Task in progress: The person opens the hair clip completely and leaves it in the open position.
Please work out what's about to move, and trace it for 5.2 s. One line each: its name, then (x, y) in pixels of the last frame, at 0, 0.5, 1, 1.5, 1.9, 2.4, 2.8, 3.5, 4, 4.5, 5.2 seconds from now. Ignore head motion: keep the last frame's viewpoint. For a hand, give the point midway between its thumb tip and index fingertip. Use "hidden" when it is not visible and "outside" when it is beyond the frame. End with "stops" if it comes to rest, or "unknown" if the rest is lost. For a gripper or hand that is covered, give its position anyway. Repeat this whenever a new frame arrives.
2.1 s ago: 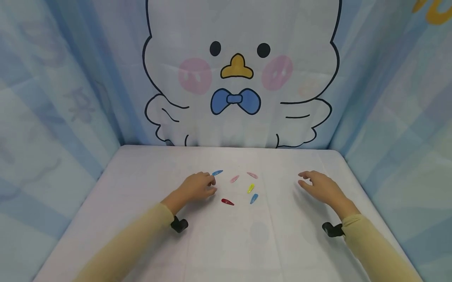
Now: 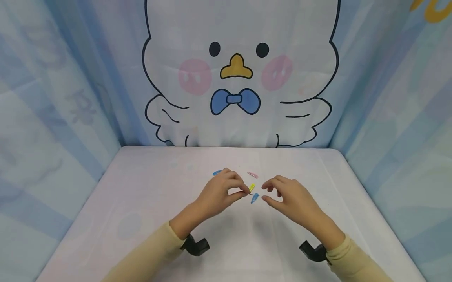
red hair clip: (246, 193) (257, 195) (255, 191) (256, 190) (257, 188) (257, 188) (256, 188) (247, 195) (237, 197) (231, 203) (230, 205)
left hand: (248, 194) (251, 196) (251, 192) (249, 190) (251, 187) (249, 188) (249, 188) (243, 194) (233, 197) (227, 202) (226, 204)
right hand: (264, 194) (260, 196) (262, 192) (265, 192) (267, 192) (264, 191) (263, 189) (263, 189) (270, 185) (263, 189) (258, 196)

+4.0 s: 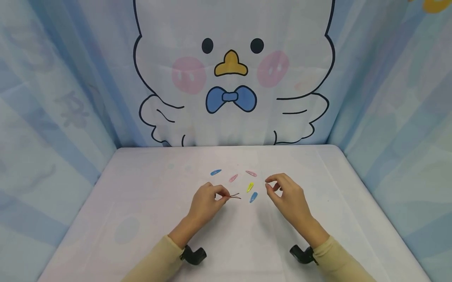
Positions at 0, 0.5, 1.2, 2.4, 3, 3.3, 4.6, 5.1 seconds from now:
red hair clip: (234, 197) (229, 203) stops
blue hair clip: (254, 197) (254, 197) (253, 197) (260, 197) (250, 191) (251, 190) (255, 189) (256, 187)
left hand: (230, 196) (225, 202) (223, 204) (229, 198) (243, 190) stops
right hand: (268, 183) (261, 188) (256, 194) (265, 196) (257, 191) (259, 190) (262, 189) (261, 187)

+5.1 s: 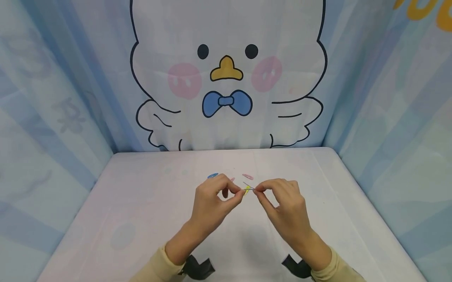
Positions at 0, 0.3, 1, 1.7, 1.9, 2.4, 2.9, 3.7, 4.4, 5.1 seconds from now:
blue hair clip: (250, 188) (249, 188) (241, 191) (247, 205) stops
left hand: (241, 191) (241, 191) (237, 188) (236, 188) (235, 187) (235, 187) (234, 182) (234, 183) (231, 182) (236, 183)
right hand: (257, 189) (255, 190) (252, 193) (254, 205) (254, 206) (255, 206) (252, 200) (250, 203) (248, 209) (248, 208)

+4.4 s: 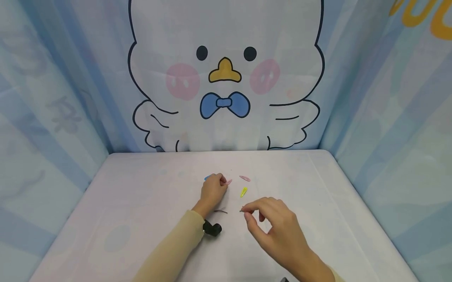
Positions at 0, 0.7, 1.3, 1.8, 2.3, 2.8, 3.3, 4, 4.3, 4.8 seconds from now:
pink hair clip: (229, 183) (233, 184) (238, 181) (244, 197) (248, 203) (250, 202) (249, 198) (242, 191) (234, 191) (226, 194)
left hand: (228, 184) (233, 185) (236, 182) (241, 196) (246, 202) (245, 200) (245, 199) (234, 192) (229, 191) (222, 194)
right hand: (246, 211) (246, 210) (248, 206) (252, 202) (253, 203) (259, 204) (259, 201) (258, 195) stops

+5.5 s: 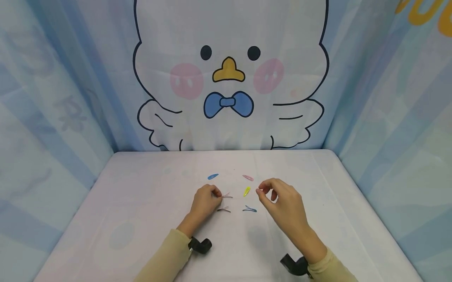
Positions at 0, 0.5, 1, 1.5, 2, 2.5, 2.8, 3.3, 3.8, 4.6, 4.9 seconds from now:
left hand: (222, 197) (222, 197) (223, 197) (224, 196) (225, 197) (227, 198) (229, 195) (241, 194) (245, 191) (242, 192) (243, 196)
right hand: (260, 190) (258, 188) (250, 188) (249, 192) (250, 194) (251, 193) (251, 195) (250, 191) (261, 188) (260, 195) (261, 196)

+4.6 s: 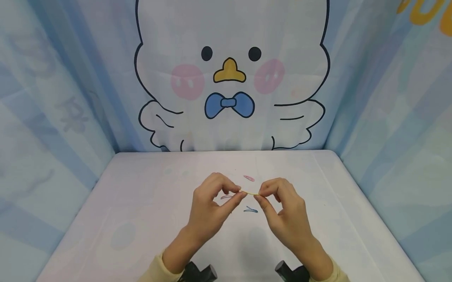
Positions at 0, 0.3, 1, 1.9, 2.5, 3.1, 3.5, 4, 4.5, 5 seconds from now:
left hand: (243, 193) (244, 197) (239, 194) (236, 194) (233, 194) (226, 185) (223, 182) (216, 174) (212, 176) (214, 179)

